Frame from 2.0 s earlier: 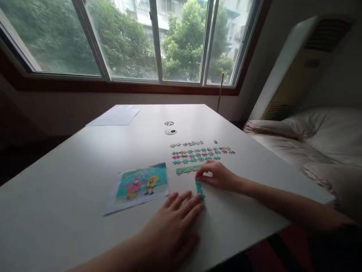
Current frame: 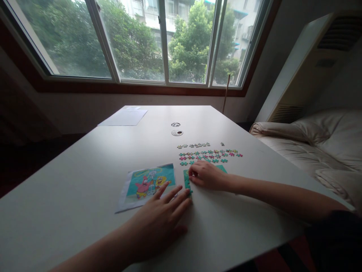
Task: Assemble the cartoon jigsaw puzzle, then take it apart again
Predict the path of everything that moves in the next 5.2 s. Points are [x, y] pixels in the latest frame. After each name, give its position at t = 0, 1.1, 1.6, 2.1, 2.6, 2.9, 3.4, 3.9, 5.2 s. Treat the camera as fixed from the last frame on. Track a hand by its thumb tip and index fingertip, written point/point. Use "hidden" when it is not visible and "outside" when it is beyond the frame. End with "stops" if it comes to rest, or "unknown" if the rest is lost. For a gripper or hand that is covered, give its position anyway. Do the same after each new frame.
short green puzzle edge strip: [187, 182] [188, 190] stops
left hand: [185, 228]/[193, 203] [186, 211]/[192, 189] [188, 208]/[193, 188] [183, 224]/[192, 198] [182, 228]/[193, 203] [183, 227]/[193, 203] [183, 227]/[195, 204] [182, 230]/[193, 206] [184, 227]/[192, 208]
right hand: [191, 177]/[191, 177] [226, 172]/[220, 164] [224, 173]/[220, 168] [240, 190]/[223, 166] [240, 195]/[221, 166] [239, 194]/[221, 166] [239, 194]/[221, 167] stops

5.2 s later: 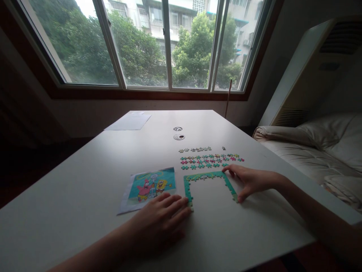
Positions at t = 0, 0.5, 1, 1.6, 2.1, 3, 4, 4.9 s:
small jigsaw piece: [187, 150] [187, 150] [187, 150] [187, 150] [186, 150] [233, 173] [235, 176] [235, 176]
small jigsaw piece: [224, 148] [224, 148] [224, 148] [224, 148] [224, 148] [224, 148] [223, 149] [246, 178]
right hand: [241, 202]/[222, 173] [240, 202]/[222, 173] [235, 185]/[224, 172] [203, 148]/[199, 148] [186, 153]/[186, 150] [234, 174]/[235, 174] [222, 152]/[223, 149] [245, 179]/[245, 175]

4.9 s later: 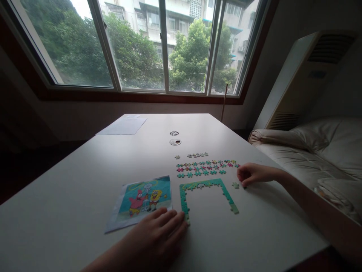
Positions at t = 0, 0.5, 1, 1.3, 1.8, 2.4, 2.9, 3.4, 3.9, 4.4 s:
small jigsaw piece: [244, 186] [238, 185] stops
small jigsaw piece: [206, 154] [206, 154] [206, 154] [206, 154] [207, 154] [233, 174] [241, 182] stops
small jigsaw piece: [202, 155] [202, 155] [202, 155] [202, 155] [202, 155] [202, 155] [202, 155] [202, 155] [203, 156] [240, 174]
left hand: [178, 245]/[190, 228] [177, 245]/[189, 227] [177, 244]/[189, 228] [178, 244]/[190, 228] [178, 245]/[190, 227] [179, 246]/[190, 228] [179, 244]/[190, 228] [179, 244]/[190, 228] [179, 246]/[190, 229] [177, 234]/[188, 218]
right hand: [243, 188]/[243, 183] [239, 191]/[234, 184] [237, 190]/[233, 183] [231, 174]/[228, 171] [207, 158]/[205, 153] [236, 177]/[235, 171] [242, 184]/[239, 180] [210, 157]/[208, 153] [204, 160]/[205, 156] [242, 176]/[242, 172]

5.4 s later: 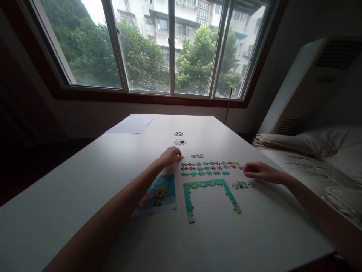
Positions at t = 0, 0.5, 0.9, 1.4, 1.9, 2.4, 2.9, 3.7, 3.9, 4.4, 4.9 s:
small jigsaw piece: [184, 158] [184, 159] [198, 172] [202, 173] [204, 187] [206, 212] [206, 214] [210, 211] [209, 211] [236, 186] [241, 193]
right hand: [245, 175]/[246, 176] [214, 177]/[213, 176] [202, 175]/[201, 173] [205, 176]/[206, 179] [207, 189]/[209, 191] [212, 214]/[212, 208] [210, 224]/[209, 212] [215, 225]/[211, 209] [213, 224]/[212, 212] [241, 194]/[241, 189] [242, 197]/[242, 192]

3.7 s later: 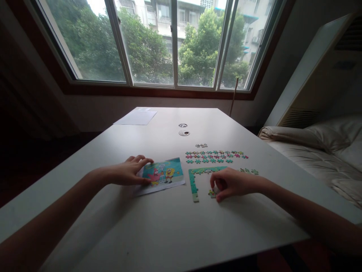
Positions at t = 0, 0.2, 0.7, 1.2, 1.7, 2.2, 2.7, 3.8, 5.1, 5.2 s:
small jigsaw piece: [213, 193] [212, 193] [238, 172] [243, 179] stops
small jigsaw piece: [201, 146] [201, 146] [201, 146] [201, 146] [201, 146] [202, 144] [202, 145] [251, 181] stops
left hand: [151, 180]/[154, 162] [152, 181]/[154, 162] [151, 180]/[154, 162] [152, 180]/[154, 161] [151, 180]/[153, 161] [151, 180]/[154, 161] [151, 181]/[154, 162] [153, 180]/[153, 161] [139, 182]/[147, 165] [139, 182]/[147, 165]
right hand: [218, 204]/[214, 191] [216, 203]/[215, 193] [243, 177]/[244, 173] [244, 180]/[245, 177] [212, 150]/[210, 148] [203, 148]/[201, 145] [202, 148]/[202, 144] [242, 168]/[243, 166] [206, 148]/[207, 145] [206, 150]/[207, 147]

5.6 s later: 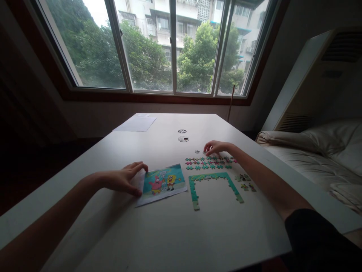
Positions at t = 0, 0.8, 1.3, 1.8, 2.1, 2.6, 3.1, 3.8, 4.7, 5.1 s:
small jigsaw piece: [205, 152] [204, 150] [252, 183] [256, 187] stops
small jigsaw piece: [197, 151] [197, 151] [197, 151] [197, 151] [197, 151] [196, 153] [226, 170] [252, 200] stops
right hand: [207, 157]/[205, 153] [206, 154]/[205, 150] [253, 183]/[251, 181] [241, 171]/[243, 170] [207, 155]/[206, 153] [197, 156]/[196, 153] [229, 174]/[229, 170] [248, 172]/[248, 172] [239, 179]/[237, 175] [240, 182]/[237, 177]

